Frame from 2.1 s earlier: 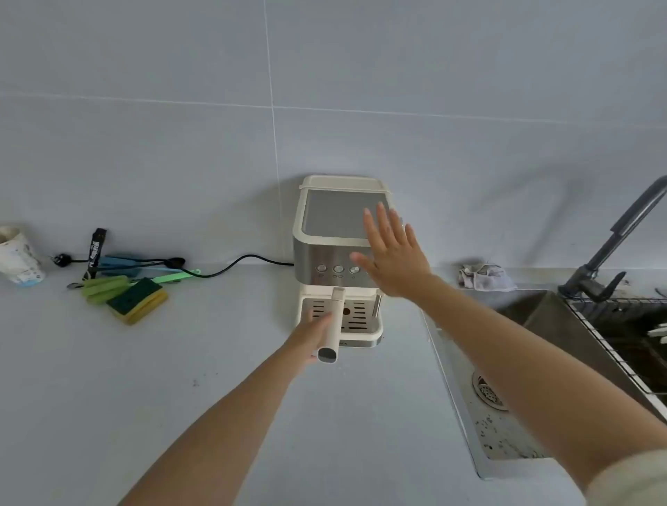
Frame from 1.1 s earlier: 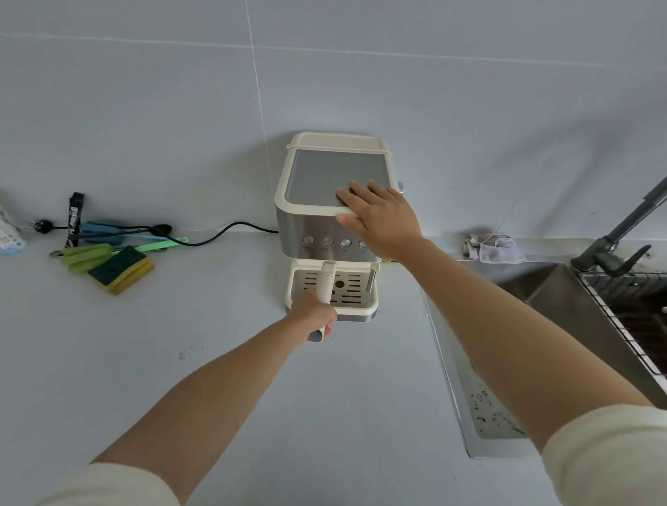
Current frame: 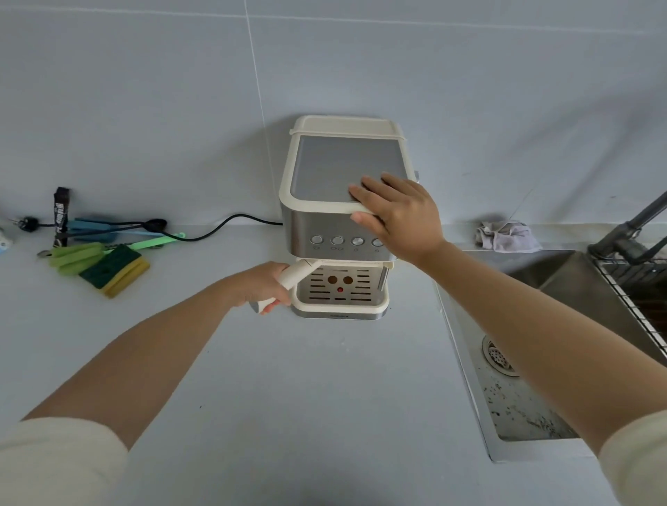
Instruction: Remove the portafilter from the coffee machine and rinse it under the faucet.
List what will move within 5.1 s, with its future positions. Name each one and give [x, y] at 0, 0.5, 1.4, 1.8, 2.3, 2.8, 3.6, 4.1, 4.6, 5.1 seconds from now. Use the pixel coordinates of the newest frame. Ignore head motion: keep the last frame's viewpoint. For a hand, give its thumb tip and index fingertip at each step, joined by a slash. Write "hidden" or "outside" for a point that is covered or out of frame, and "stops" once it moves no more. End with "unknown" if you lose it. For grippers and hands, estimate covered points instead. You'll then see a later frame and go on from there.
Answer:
portafilter with cream handle: [297, 272] [294, 270] [330, 338] [368, 358] [487, 337] [583, 298] [569, 283] [572, 283] stops
dark faucet lever: [651, 251] [651, 251] [651, 251] [651, 251] [651, 251] [651, 251] [630, 254] [638, 253] [640, 254] [644, 253]
left hand: [286, 303]/[293, 290] [281, 298]/[289, 283] [320, 382]/[317, 375] [348, 400]/[346, 390] [467, 377]/[464, 369] [573, 337]/[568, 328] [558, 317]/[560, 307] [565, 317]/[561, 306] stops
right hand: [356, 203]/[359, 184] [354, 203]/[355, 185] [355, 213]/[352, 177] [413, 268]/[434, 223] [580, 318]/[616, 293] outside [645, 236]/[629, 232] [641, 243]/[643, 238] [646, 246]/[642, 242] [646, 245]/[646, 242]

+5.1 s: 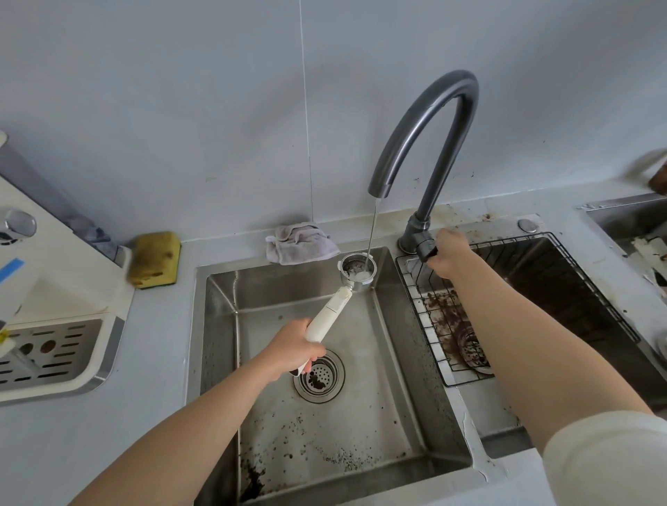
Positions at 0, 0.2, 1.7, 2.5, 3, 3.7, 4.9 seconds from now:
portafilter with cream handle: [332, 308] [333, 308] [351, 312] [335, 306] [336, 308] [330, 300] [354, 317]
left hand: [321, 352]/[320, 338] [321, 353]/[321, 338] [352, 356]/[352, 336] [342, 350]/[338, 322] [335, 351]/[334, 326] [317, 342]/[315, 327] [359, 354]/[364, 333]
right hand: [434, 239]/[429, 237] [430, 228]/[423, 236] [346, 304]/[354, 290] [330, 300]/[332, 292] [332, 301]/[331, 289] [327, 297]/[320, 291] [346, 301]/[352, 297]

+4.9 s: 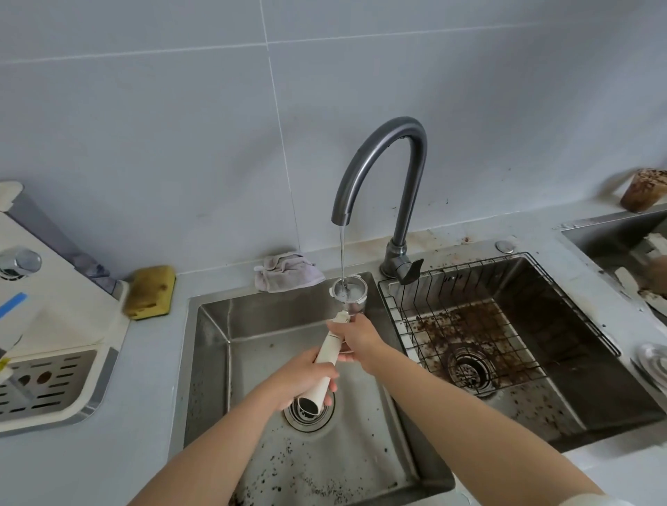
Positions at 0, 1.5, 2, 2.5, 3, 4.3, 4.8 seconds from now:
portafilter with cream handle: [335, 339] [329, 340] [334, 332] [321, 321] [322, 311] [343, 250] [355, 230]
left hand: [338, 375]/[345, 355] [341, 370]/[340, 365] [348, 370]/[347, 354] [333, 366]/[317, 345] [323, 346]/[309, 339] [357, 279]/[351, 279] [366, 261]/[362, 258]
right hand: [326, 324]/[333, 320] [319, 326]/[326, 320] [324, 317]/[337, 307] [319, 314]/[320, 305] [320, 297]/[316, 300] [344, 213]/[329, 224] [355, 187]/[338, 200]

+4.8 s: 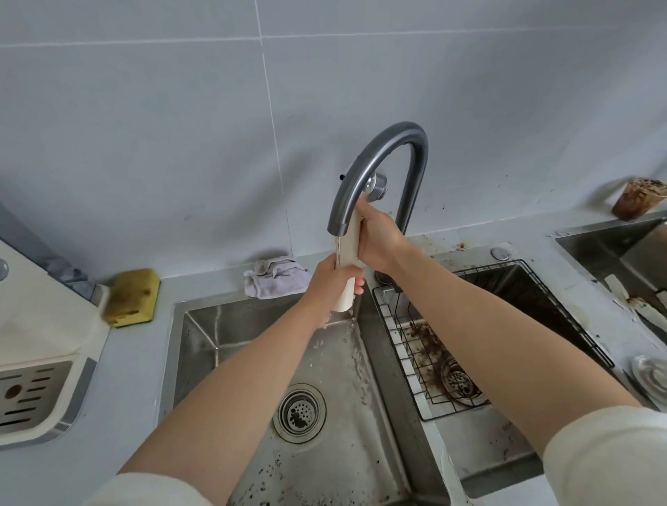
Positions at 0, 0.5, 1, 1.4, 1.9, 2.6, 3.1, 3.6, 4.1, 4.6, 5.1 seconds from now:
portafilter with cream handle: [351, 238] [326, 273] [340, 268] [335, 265] [325, 317] [328, 352] [319, 339] [318, 339] [305, 349] [271, 348] [251, 349]
dark faucet lever: [410, 280] [410, 280] [410, 280] [410, 280] [410, 280] [410, 280] [410, 281] [398, 269] [408, 274] stops
left hand: [361, 270]/[358, 267] [344, 317]/[337, 316] [345, 295]/[345, 301] [344, 293]/[341, 300] [340, 361]/[339, 349] [340, 400]/[340, 396] [325, 386]/[320, 386] [323, 387]/[317, 388] [313, 396]/[308, 394] [258, 397]/[262, 381] [218, 386]/[208, 362]
right hand: [352, 193]/[334, 206] [317, 255]/[315, 244] [323, 250]/[336, 239] [329, 242]/[331, 240] [317, 296]/[322, 291] [320, 326]/[327, 326] [392, 285]/[390, 278] [381, 256]/[382, 257] [311, 331]/[324, 326] [258, 346]/[263, 347] [251, 342]/[240, 338]

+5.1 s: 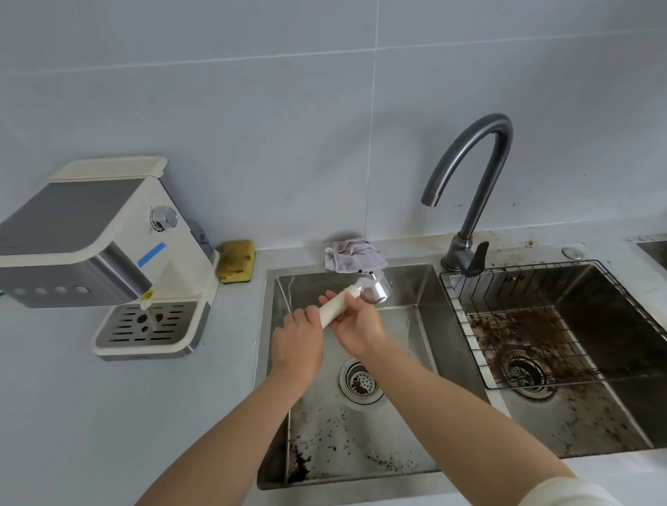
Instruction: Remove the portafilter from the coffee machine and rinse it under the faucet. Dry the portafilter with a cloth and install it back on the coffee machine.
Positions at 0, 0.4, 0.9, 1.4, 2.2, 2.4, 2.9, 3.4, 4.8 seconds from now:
portafilter with cream handle: [342, 302] [345, 307] [358, 314] [370, 326] [331, 304] [321, 300] [306, 298] [306, 303] [325, 313]
pale lilac cloth: [354, 256] [354, 256] [354, 256] [354, 256] [354, 256] [354, 256] [341, 256] [354, 252] [355, 277]
left hand: [316, 327]/[308, 307] [308, 372]/[307, 344] [340, 338]/[330, 322] [382, 355]/[374, 356] [347, 335]/[342, 334] [337, 328]/[331, 327] [322, 320]/[315, 323] [321, 325]/[313, 327] [330, 347]/[324, 343]
right hand: [342, 297]/[334, 291] [343, 300]/[341, 295] [351, 307]/[351, 307] [354, 315]/[361, 315] [343, 279]/[348, 286] [341, 256]/[347, 240] [336, 267]/[329, 250] [344, 246]/[348, 242] [333, 269]/[343, 277]

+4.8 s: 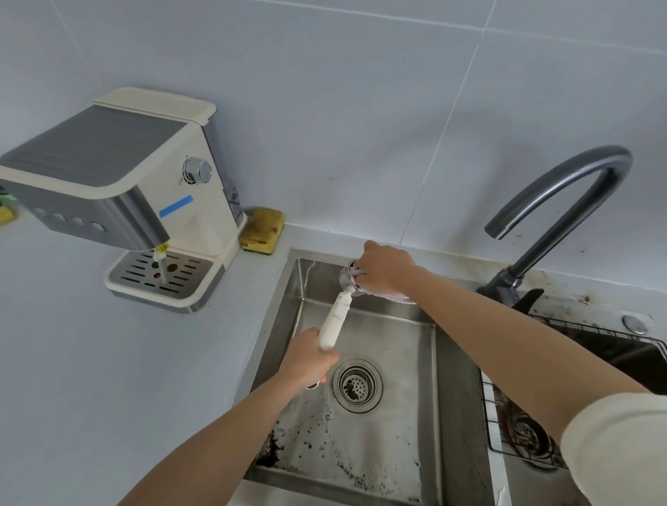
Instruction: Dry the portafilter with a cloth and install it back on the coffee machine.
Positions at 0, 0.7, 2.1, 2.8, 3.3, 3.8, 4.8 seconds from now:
portafilter with cream handle: [338, 314] [333, 316] [345, 302] [358, 274] [344, 268] [354, 283] [360, 285]
pale lilac cloth: [380, 285] [380, 287] [383, 264] [383, 252] [365, 251] [346, 264] [353, 274]
left hand: [333, 352]/[328, 345] [331, 354]/[328, 349] [317, 336]/[311, 319] [371, 314]/[365, 313] [363, 307]/[360, 304] [372, 312]/[369, 310] [370, 315]/[369, 315]
right hand: [360, 271]/[367, 282] [357, 263]/[363, 280] [366, 256]/[369, 262] [383, 229]/[375, 236] [353, 248]/[360, 244] [338, 246]/[356, 246] [343, 268]/[345, 278]

